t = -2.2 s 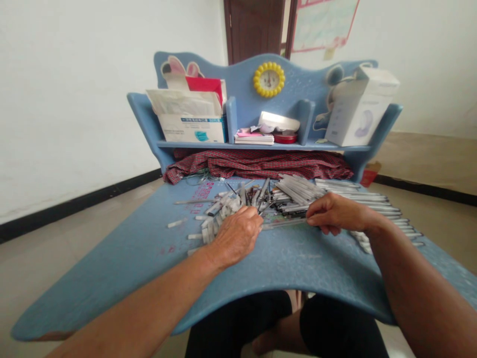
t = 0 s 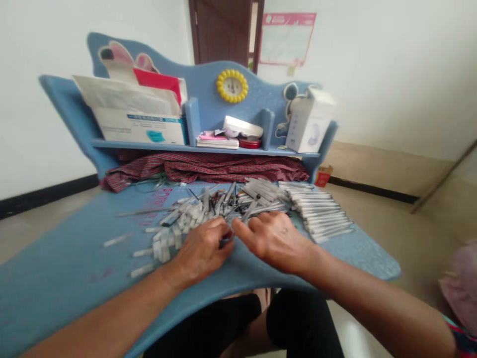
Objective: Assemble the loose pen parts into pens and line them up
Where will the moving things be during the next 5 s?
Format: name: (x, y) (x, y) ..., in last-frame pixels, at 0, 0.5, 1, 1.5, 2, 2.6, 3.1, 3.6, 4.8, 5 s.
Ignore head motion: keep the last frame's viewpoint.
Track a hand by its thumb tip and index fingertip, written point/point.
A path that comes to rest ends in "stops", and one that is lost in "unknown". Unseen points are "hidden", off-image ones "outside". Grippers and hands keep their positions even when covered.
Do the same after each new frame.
translucent gray pen: (232, 233) (327, 231) (334, 239) (334, 241) (334, 241) hidden hidden hidden hidden hidden
left hand: (230, 239)/(230, 244) (239, 241)/(234, 241) (238, 239)/(234, 242) (235, 238)/(231, 243) (231, 236)/(229, 243) (221, 225)/(220, 235) (221, 226)/(219, 236) (221, 224)/(225, 221) (202, 215)/(206, 215) (200, 215)/(204, 213)
right hand: (250, 233)/(241, 229) (338, 227)/(336, 232) (344, 237)/(339, 236) (341, 240)/(338, 241) (343, 238)/(338, 238) (269, 206)/(273, 206) (260, 208)/(265, 210) (258, 218)/(261, 224) (267, 205)/(267, 210) (271, 213)/(275, 222)

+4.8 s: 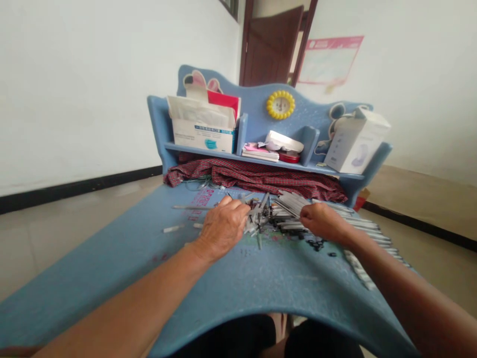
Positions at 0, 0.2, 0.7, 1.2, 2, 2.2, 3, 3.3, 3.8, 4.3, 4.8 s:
translucent gray pen barrel: hidden hidden hidden (261, 225) (270, 225) (270, 225) (274, 237) stops
left hand: (245, 217)/(248, 218) (242, 217)/(245, 216) (247, 223)/(248, 225) (252, 226)/(252, 231) (264, 233)/(268, 232) (264, 234)/(267, 233) (273, 245)/(274, 245) (273, 245)/(275, 246) stops
right hand: (305, 219)/(303, 224) (312, 229)/(315, 239) (310, 234)/(315, 241) (313, 225)/(317, 231) (325, 245)/(322, 253) (323, 247)/(321, 253) (292, 246)/(294, 241) (299, 245)/(297, 242) (299, 240)/(292, 228) (298, 237)/(299, 232) (295, 240)/(297, 236)

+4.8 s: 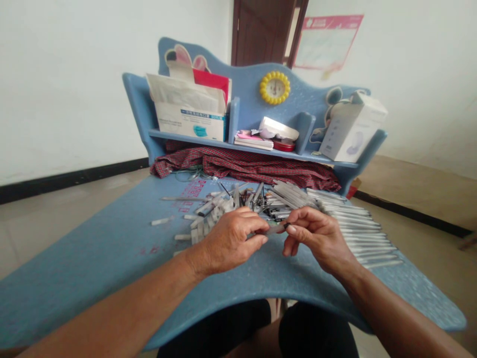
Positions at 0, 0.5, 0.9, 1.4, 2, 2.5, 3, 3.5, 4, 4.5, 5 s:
translucent gray pen barrel: (269, 230) (272, 236) (273, 237) (272, 235) (271, 236) (272, 235) (269, 233) (267, 227) (279, 229) (254, 251) (261, 233)
left hand: (266, 238)/(269, 239) (268, 244)/(268, 246) (268, 244)/(268, 244) (267, 242)/(266, 242) (267, 242)/(267, 243) (267, 242)/(265, 242) (262, 235)/(261, 238) (260, 232)/(259, 228) (227, 212)/(228, 218) (205, 225)/(203, 231) (205, 225)/(197, 229)
right hand: (288, 230)/(290, 226) (286, 237)/(288, 234) (286, 236)/(291, 249) (285, 238)/(287, 245) (284, 240)/(286, 244) (285, 235)/(292, 250) (275, 234)/(289, 251) (274, 232)/(278, 241) (297, 234)/(301, 247) (278, 256)/(278, 270) (283, 241)/(280, 248)

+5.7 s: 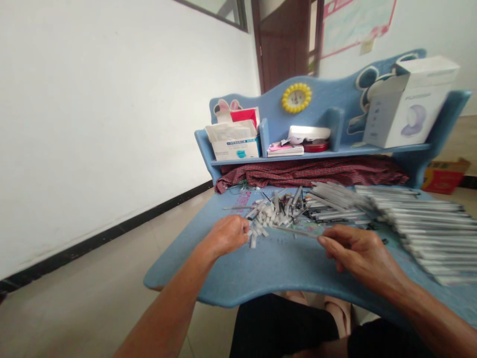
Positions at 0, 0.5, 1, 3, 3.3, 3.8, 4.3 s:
translucent gray pen barrel: (298, 232) (291, 236) (297, 228) (312, 227) (340, 228) outside (475, 263)
frosted clear pen cap: (248, 232) (255, 227) (264, 221) hidden (327, 235) (446, 261) (446, 267)
left hand: (245, 239)/(247, 240) (257, 228)/(257, 222) (267, 217)/(265, 215) unknown
right hand: (321, 240)/(320, 248) (318, 243)/(318, 255) (323, 240)/(319, 248) (313, 214)/(314, 220) (357, 218)/(360, 220) outside outside

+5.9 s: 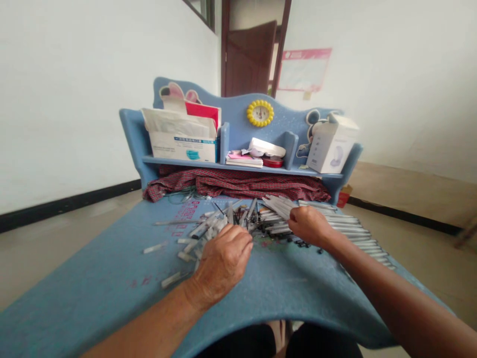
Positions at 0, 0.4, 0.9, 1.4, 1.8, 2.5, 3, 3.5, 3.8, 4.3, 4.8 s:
translucent gray pen barrel: hidden (264, 247) (258, 235) (256, 236) (255, 237) (257, 243) (254, 232) (255, 233) (258, 237) (265, 245) (265, 246)
small black pen end plug: hidden hidden hidden hidden hidden hidden hidden hidden (298, 247) (280, 237) (278, 240)
left hand: (250, 243)/(253, 246) (258, 253)/(262, 254) (251, 241)/(255, 233) (249, 241)/(252, 240) (247, 244)/(250, 244) (253, 251)/(254, 252) (257, 241)/(259, 239) (258, 243)/(259, 241) (260, 247)/(261, 244) (264, 254)/(266, 261) (264, 255)/(266, 262)
right hand: (292, 222)/(293, 225) (272, 251)/(276, 258) (290, 234)/(290, 236) (288, 235)/(286, 239) (291, 233)/(288, 237) (281, 234)/(279, 243) (310, 231)/(309, 235) (327, 246)/(323, 253) (303, 254)/(302, 256) (281, 244)/(281, 245) (280, 246)/(280, 248)

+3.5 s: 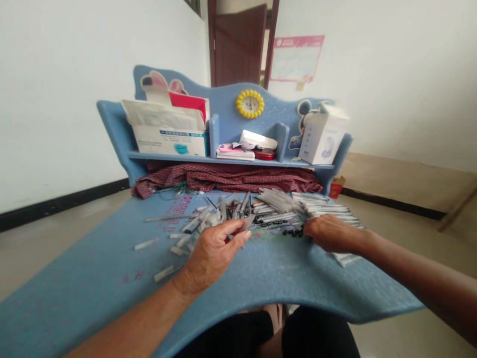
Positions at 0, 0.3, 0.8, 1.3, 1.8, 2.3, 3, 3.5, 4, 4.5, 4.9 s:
translucent gray pen barrel: (246, 226) (249, 229) (256, 236) (255, 237) (259, 243) (258, 242) (257, 242) (256, 244) (256, 244) (248, 230) (239, 212)
small black pen end plug: hidden (288, 236) (269, 228) (268, 231) (268, 237) (267, 235) hidden hidden hidden hidden hidden
left hand: (249, 235)/(250, 233) (251, 238)/(253, 236) (254, 245)/(257, 252) (254, 246)/(257, 252) (257, 255)/(254, 272) (258, 255)/(254, 272) (255, 253)/(256, 266) (256, 255)/(256, 266) (256, 256)/(254, 264) (247, 239)/(247, 237) (237, 226)/(241, 227)
right hand: (317, 235)/(313, 242) (292, 243)/(292, 245) (270, 234)/(270, 235) (269, 236)/(270, 239) (272, 242)/(272, 245) (271, 239)/(269, 245) (265, 238)/(278, 247) (261, 236)/(276, 247) (261, 237)/(278, 248) (252, 220)/(267, 236) (242, 198)/(254, 219)

